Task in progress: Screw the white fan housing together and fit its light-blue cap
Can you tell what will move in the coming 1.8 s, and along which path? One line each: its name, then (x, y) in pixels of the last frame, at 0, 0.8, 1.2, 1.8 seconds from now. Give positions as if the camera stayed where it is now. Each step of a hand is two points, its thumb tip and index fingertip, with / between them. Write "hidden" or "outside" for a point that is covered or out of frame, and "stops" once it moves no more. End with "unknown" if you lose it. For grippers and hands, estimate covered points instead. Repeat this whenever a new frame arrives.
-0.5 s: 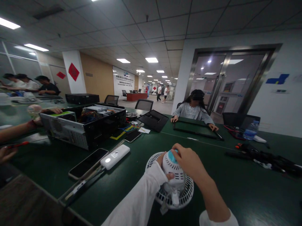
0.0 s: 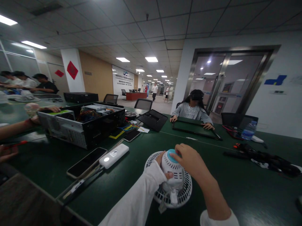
right hand: (173, 153)/(174, 154) (179, 157)/(169, 154) (174, 153)/(175, 154) (176, 156)/(172, 154)

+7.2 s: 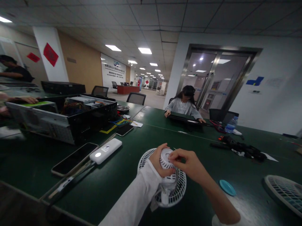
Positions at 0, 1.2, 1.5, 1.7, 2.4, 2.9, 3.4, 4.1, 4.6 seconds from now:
small screwdriver with clear purple handle: hidden (193, 128) (195, 139) (185, 143) (177, 146) (177, 145) (178, 145) (180, 145) (181, 144)
right hand: (170, 161)/(170, 162) (194, 129)/(193, 127) (200, 132)/(208, 122) (189, 137)/(190, 128) (179, 138)/(178, 133) (180, 136)/(179, 131) (180, 136)/(179, 131) (183, 135)/(183, 132) (185, 135)/(183, 131)

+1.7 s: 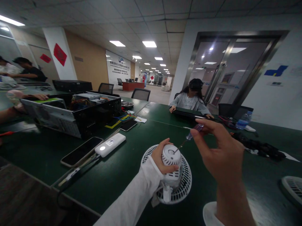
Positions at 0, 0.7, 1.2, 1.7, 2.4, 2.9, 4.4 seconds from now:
small screwdriver with clear purple handle: (188, 137) (180, 142) (180, 140) (180, 141) (183, 141) (184, 140) (180, 144)
right hand: (193, 131)/(194, 121) (182, 133)/(181, 127) (183, 131)/(182, 126) (184, 131)/(183, 125) (187, 130)/(187, 126) (189, 130)/(187, 125) (186, 134)/(178, 129)

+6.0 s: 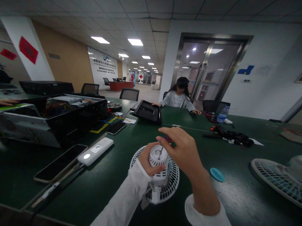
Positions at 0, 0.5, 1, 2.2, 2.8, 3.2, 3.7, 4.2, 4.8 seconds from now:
right hand: (160, 138)/(158, 130) (161, 137)/(153, 124) (162, 136)/(157, 129) (164, 137)/(158, 126) (162, 135)/(160, 130) (163, 136)/(160, 126) (165, 137)/(158, 126) (163, 136)/(160, 129) (166, 138)/(158, 131)

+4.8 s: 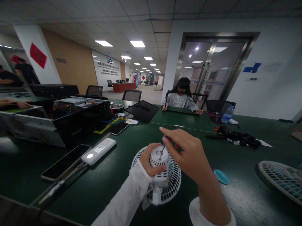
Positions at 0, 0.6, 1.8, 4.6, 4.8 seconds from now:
right hand: (166, 138)/(158, 131) (163, 137)/(158, 127) (161, 137)/(160, 133) (169, 135)/(164, 130) (167, 137)/(162, 131)

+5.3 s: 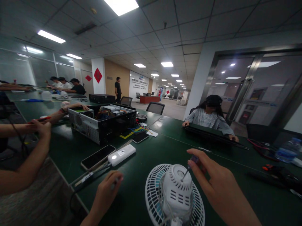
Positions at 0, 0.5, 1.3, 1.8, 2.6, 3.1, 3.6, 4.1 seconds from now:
left hand: (122, 178)/(121, 177) (124, 178)/(121, 163) unknown
right hand: (192, 160)/(186, 153) (193, 160)/(187, 152) (192, 158)/(186, 149) (194, 155)/(189, 146) (192, 156)/(187, 146) (196, 159)/(190, 151) (191, 157)/(188, 149) (192, 158)/(185, 145)

